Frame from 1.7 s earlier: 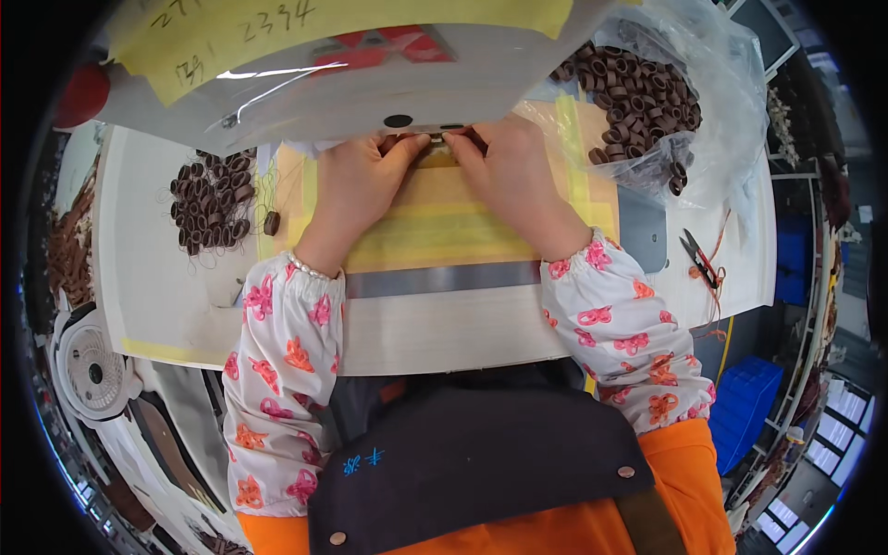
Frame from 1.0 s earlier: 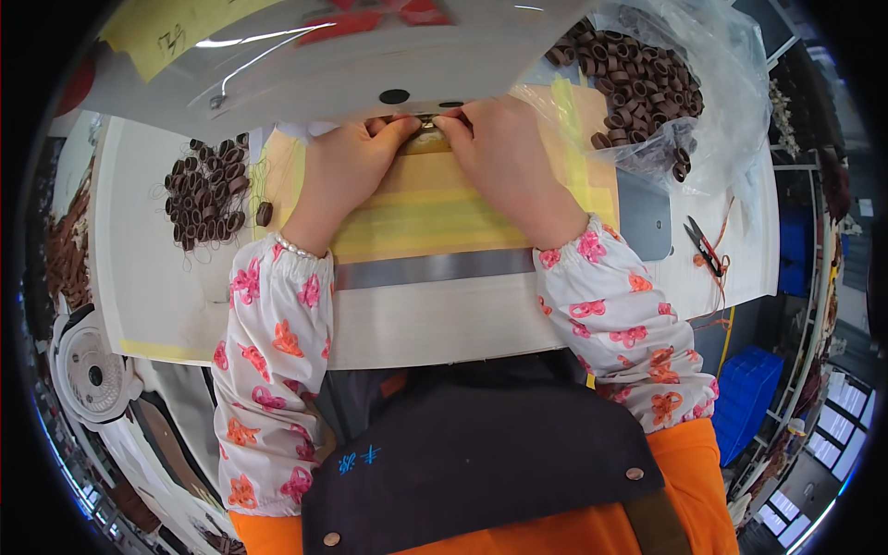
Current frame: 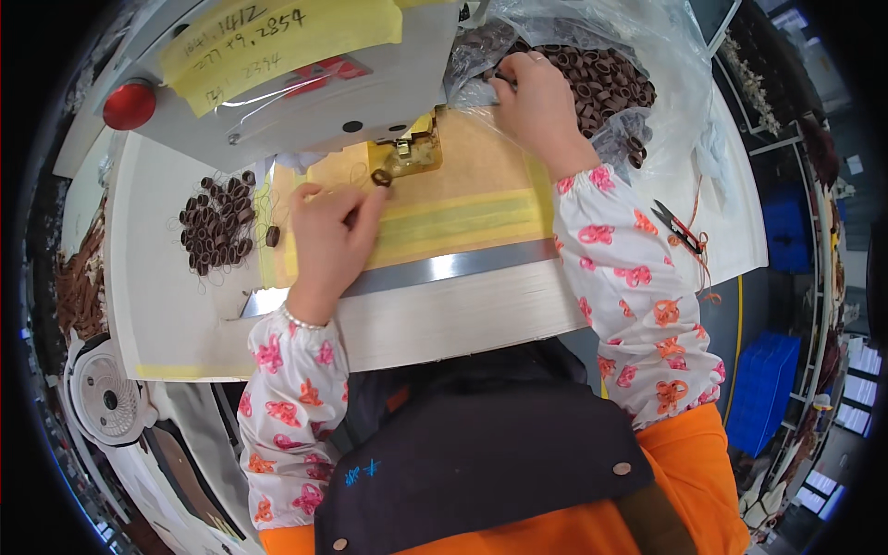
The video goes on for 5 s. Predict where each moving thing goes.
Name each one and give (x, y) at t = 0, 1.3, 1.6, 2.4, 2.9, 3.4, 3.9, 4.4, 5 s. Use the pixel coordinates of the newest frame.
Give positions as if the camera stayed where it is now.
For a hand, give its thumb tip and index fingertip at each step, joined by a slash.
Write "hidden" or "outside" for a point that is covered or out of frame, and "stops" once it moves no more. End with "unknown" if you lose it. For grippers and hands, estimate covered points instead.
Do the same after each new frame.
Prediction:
brown leather loop: (382, 178) (267, 206) stops
brown leather loop: hidden (409, 164) (410, 164) (373, 185) (397, 168) (406, 149) stops
left hand: (380, 196)/(366, 214) (382, 160)/(375, 155) (387, 179)/(390, 167) (397, 187)/(394, 183) (396, 176)/(392, 168) (399, 152)/(389, 153) (392, 148)/(384, 153) stops
right hand: (494, 80)/(507, 76) (412, 174)/(415, 162) (413, 177)/(414, 164) (397, 191)/(395, 174) (409, 175)/(412, 160) (422, 149)/(428, 144) (417, 146)/(423, 139) (420, 146)/(429, 144) (411, 147)/(420, 140)

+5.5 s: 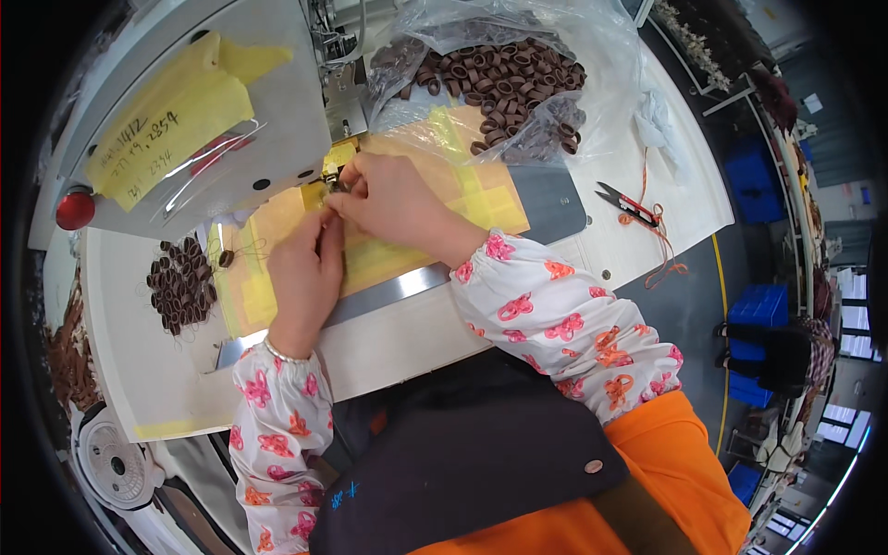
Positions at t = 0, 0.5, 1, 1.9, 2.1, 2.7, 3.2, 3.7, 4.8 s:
brown leather loop: (333, 189) (230, 255) stops
brown leather loop: hidden (371, 260) (324, 200) (334, 188) (334, 186) (331, 189) (331, 183) (272, 224) (220, 264)
brown leather loop: hidden hidden hidden hidden hidden hidden hidden (566, 142) (313, 224)
left hand: (338, 225)/(337, 220) (346, 222)/(348, 220) (329, 209)/(327, 194) (329, 193)/(321, 190) (330, 193)/(321, 190) (324, 191)/(317, 197) (323, 189)/(313, 203) (261, 226)/(254, 219) (332, 221)/(327, 218)
right hand: (341, 197)/(354, 190) (361, 278)/(361, 261) (342, 192)/(354, 183) (355, 183)/(359, 177) (357, 183)/(361, 173) (350, 185)/(356, 170) (402, 167)/(412, 156) (561, 128)/(572, 119) (340, 229)/(322, 205)

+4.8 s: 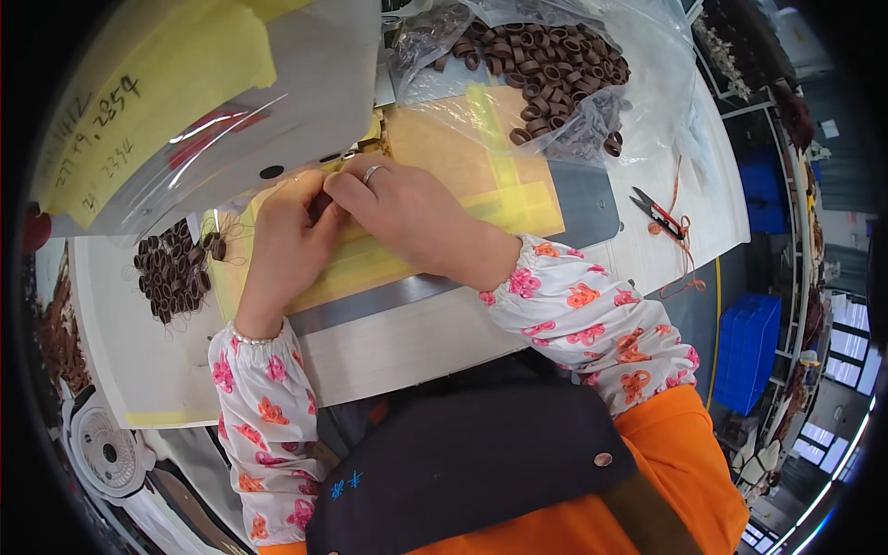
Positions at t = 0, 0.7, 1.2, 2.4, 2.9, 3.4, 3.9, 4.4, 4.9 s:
brown leather loop: (320, 203) (357, 162) (354, 159) (348, 156) (248, 258) stops
brown leather loop: hidden hidden hidden hidden (391, 261) (336, 184) (350, 164) stops
left hand: (345, 202)/(338, 197) (345, 165)/(335, 164) (340, 159)/(333, 161) (333, 168)/(324, 165) (360, 200)/(364, 195) (342, 189)/(341, 175) (342, 168)/(334, 174) (342, 164)/(331, 165) (339, 162)/(329, 175)
right hand: (353, 212)/(335, 185) (370, 159)/(374, 155) (368, 156)/(374, 151) (366, 155)/(382, 146) (378, 263)/(380, 246) (357, 177)/(366, 166) (370, 156)/(376, 151) stops

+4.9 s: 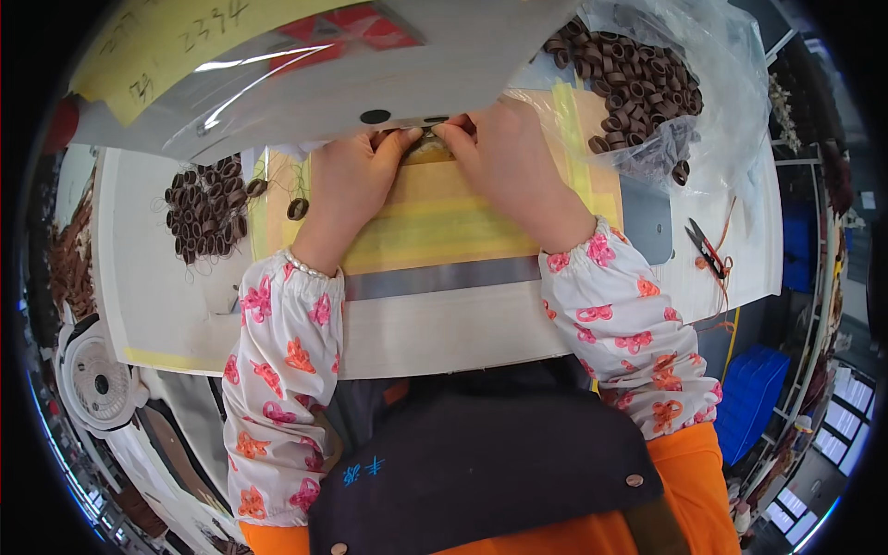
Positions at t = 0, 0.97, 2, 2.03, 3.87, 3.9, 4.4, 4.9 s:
brown leather loop: (427, 133) (328, 163) (293, 190) stops
brown leather loop: hidden (695, 181) (448, 159) (449, 160) (432, 130) stops
left hand: (416, 128)/(399, 140) (310, 162)/(297, 176) (418, 168)/(413, 148) (426, 174)/(422, 150) (419, 127)/(407, 125) (419, 126)/(407, 125) (415, 125)/(407, 127) (412, 128)/(396, 130)
right hand: (444, 133)/(461, 126) (683, 172)/(688, 159) (460, 161)/(453, 146) (459, 162)/(453, 145) (451, 126)/(458, 126) stops

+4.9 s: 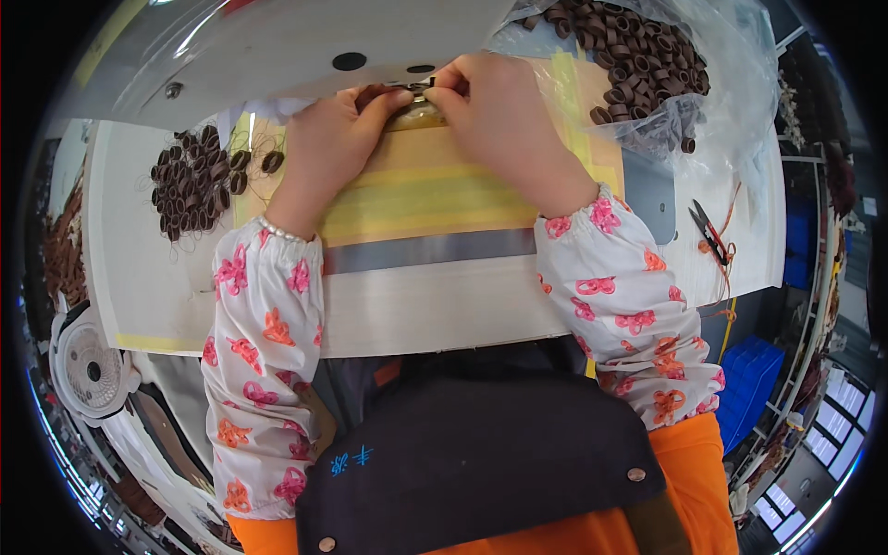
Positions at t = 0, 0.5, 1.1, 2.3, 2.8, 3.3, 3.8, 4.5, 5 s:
brown leather loop: (418, 93) (260, 125) stops
brown leather loop: hidden (425, 106) (435, 224) (419, 101) (420, 97) (408, 96) (411, 97) (302, 130) (255, 166)
brown leather loop: hidden hidden hidden hidden hidden hidden hidden (532, 99) (479, 108)
left hand: (399, 95)/(383, 99) (413, 156)/(412, 149) (425, 139)/(428, 137) (404, 97)/(387, 114) (407, 94)/(389, 105) (396, 97)/(383, 104) (405, 134)/(381, 144) (400, 117)/(383, 92) (399, 104)/(379, 107)
right hand: (438, 94)/(454, 90) (419, 123)/(432, 111) (425, 239)/(430, 215) (440, 96)/(448, 92) (440, 93)/(457, 90) (427, 95)/(443, 92) (619, 111)/(634, 107) (530, 109)/(523, 88) (461, 114)/(448, 93)

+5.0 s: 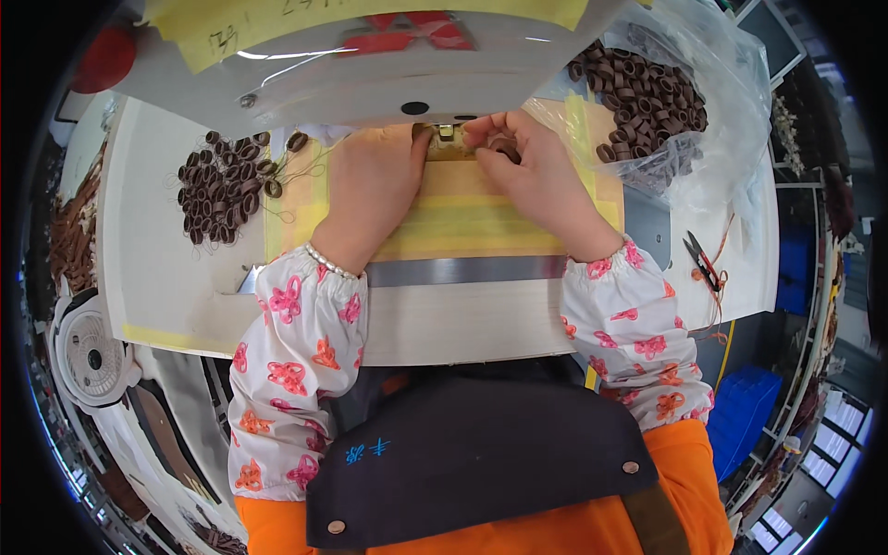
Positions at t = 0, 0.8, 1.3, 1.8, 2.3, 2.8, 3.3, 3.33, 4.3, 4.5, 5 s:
brown leather loop: (499, 144) (477, 184) (444, 147) (444, 129) (446, 127) (441, 125) (442, 125) (444, 124) (316, 193) stops
brown leather loop: hidden hidden hidden hidden hidden hidden hidden hidden (474, 150) (452, 156) (445, 142)
left hand: (427, 135)/(408, 136) (451, 194)/(464, 170) (429, 147)/(416, 136) (432, 131)/(423, 128) (431, 128)/(416, 124) (429, 128)/(416, 130) (431, 125)/(415, 122) (430, 125)/(414, 121) (427, 160)/(432, 148) (435, 174)/(444, 149) (437, 146)/(424, 142)
right hand: (483, 150)/(473, 129) (467, 196)/(447, 140) (461, 146)/(469, 141) (459, 129)/(465, 121) (464, 126)/(476, 126) (460, 126)/(477, 124) (459, 125)/(481, 125) (459, 125)/(481, 125) (467, 162)/(462, 136) (453, 161)/(449, 128) (459, 144)/(469, 137)

